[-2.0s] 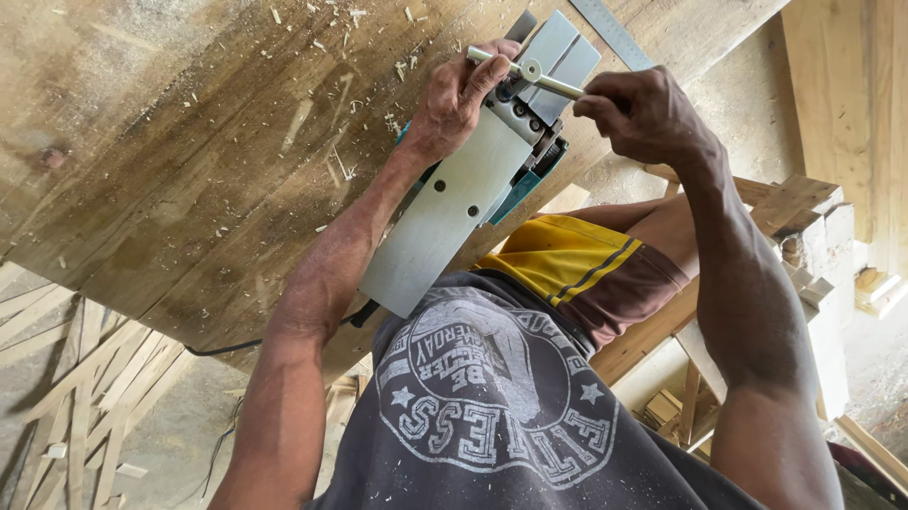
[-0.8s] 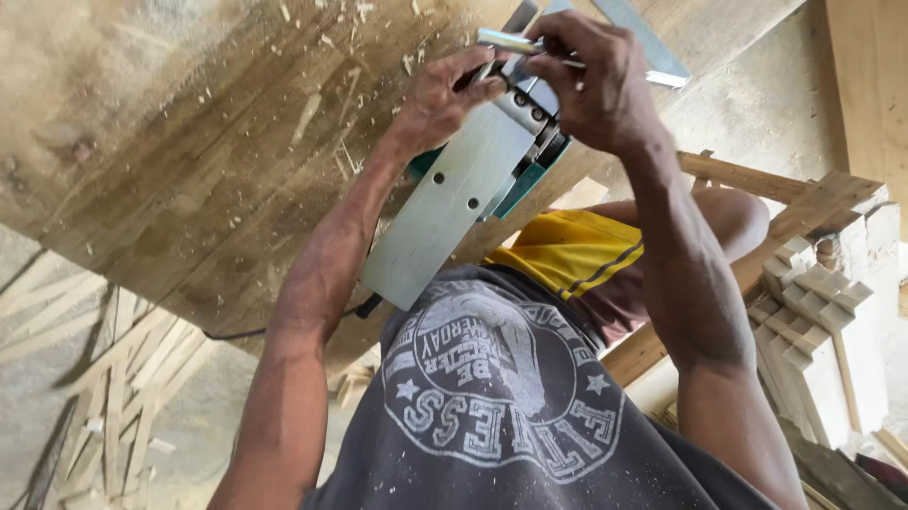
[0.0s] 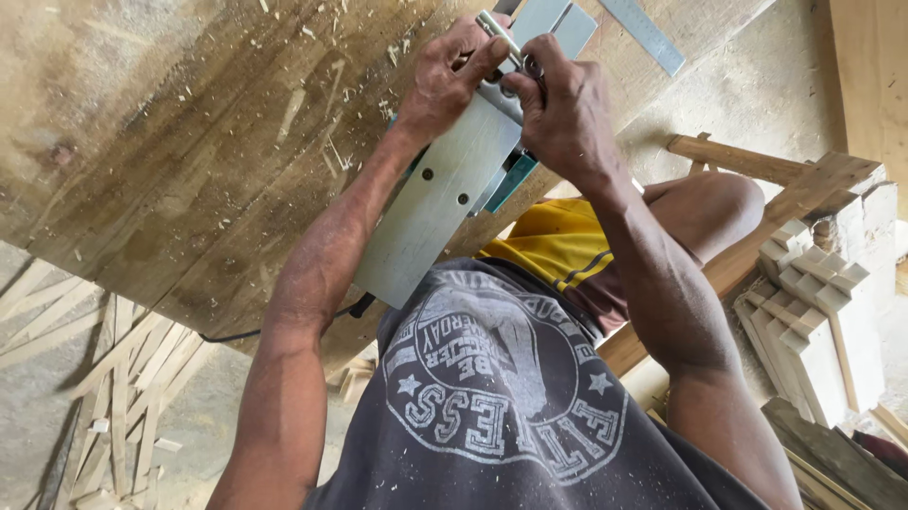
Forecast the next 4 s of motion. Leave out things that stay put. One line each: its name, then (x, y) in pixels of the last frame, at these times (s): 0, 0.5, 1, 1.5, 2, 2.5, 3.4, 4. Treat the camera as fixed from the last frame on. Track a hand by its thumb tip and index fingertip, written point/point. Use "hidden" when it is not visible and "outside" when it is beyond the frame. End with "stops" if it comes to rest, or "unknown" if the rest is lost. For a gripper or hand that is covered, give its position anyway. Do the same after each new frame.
metal T-handle socket wrench: (546, 88) (537, 98) (553, 72) (560, 61) (567, 73) (565, 101) (569, 117) (580, 117)
left hand: (494, 59)/(503, 45) (507, 44)/(503, 45) (489, 70)/(498, 40) (494, 72)/(499, 42) (486, 75)/(497, 44) (492, 67)/(502, 37) (501, 56)/(505, 5) (510, 52)/(510, 14)
right hand: (509, 75)/(525, 69) (512, 69)/(524, 80) (516, 78)/(529, 67) (505, 76)/(516, 67) (527, 73)/(541, 70) (529, 83)/(554, 82) (604, 155)/(595, 164) (607, 150)/(600, 163)

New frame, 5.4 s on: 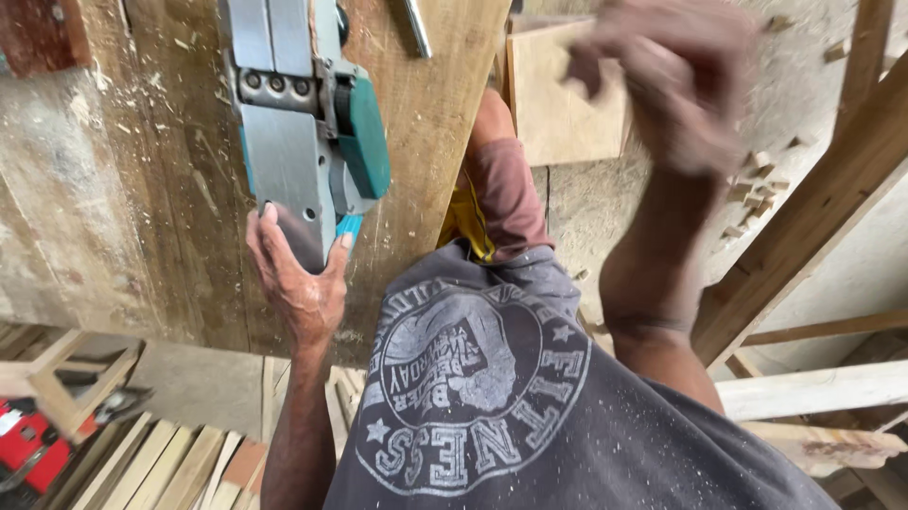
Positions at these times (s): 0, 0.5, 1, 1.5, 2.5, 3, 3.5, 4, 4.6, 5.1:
teal and silver electric planer: (301, 135) (272, 115) (235, 96) (260, 78) (292, 38) stops
wooden stool with pale square top: (565, 92) (565, 92) (565, 92) (565, 92) (629, 79) (739, 157) (773, 196) (794, 183) (781, 163) (820, 264)
left hand: (347, 239)/(267, 207) (349, 227)/(270, 194) (328, 216)/(247, 184) (454, 202)/(426, 175) (557, 38)/(570, 39) (684, 99)/(697, 100) (770, 112)/(763, 114) (757, 135)/(735, 106) (623, 162)/(617, 142) (519, 155)/(512, 154)
right hand: (607, 57)/(570, 48) (873, 441)/(869, 398) (834, 440)/(880, 442) (902, 85)/(862, 93) (713, 118)/(686, 121) (759, 197)/(729, 201) (752, 234)/(726, 236) (743, 226)/(722, 227) (707, 188)/(673, 169) (734, 232)/(714, 200)

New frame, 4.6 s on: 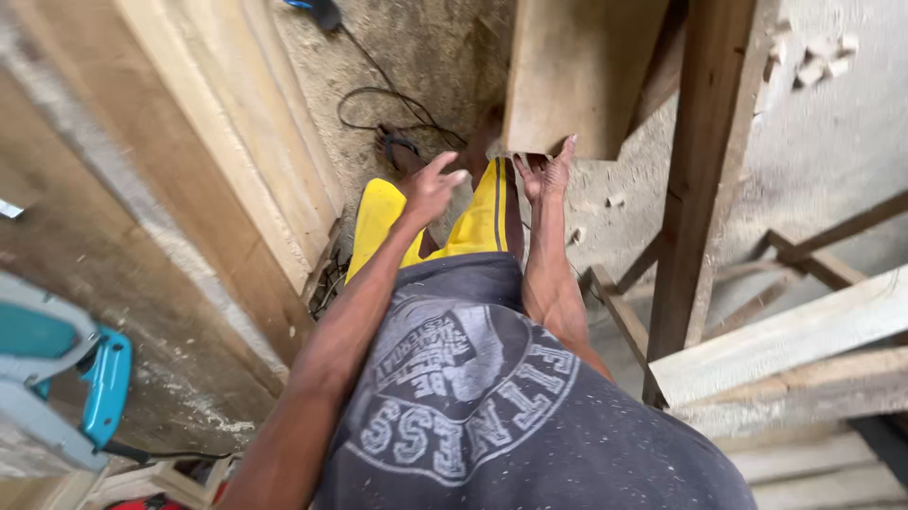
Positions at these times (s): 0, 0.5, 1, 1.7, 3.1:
wooden stool with pale square top: (585, 74) (580, 257) (634, 412) (741, 286) outside
left hand: (462, 180)/(452, 160) (268, 301)/(276, 295) (306, 280)/(317, 271) (338, 179)/(333, 174) outside
right hand: (587, 132)/(555, 128) (602, 194)/(556, 169) (617, 224)/(567, 200) (567, 179)/(547, 153) (376, 150)/(340, 167)

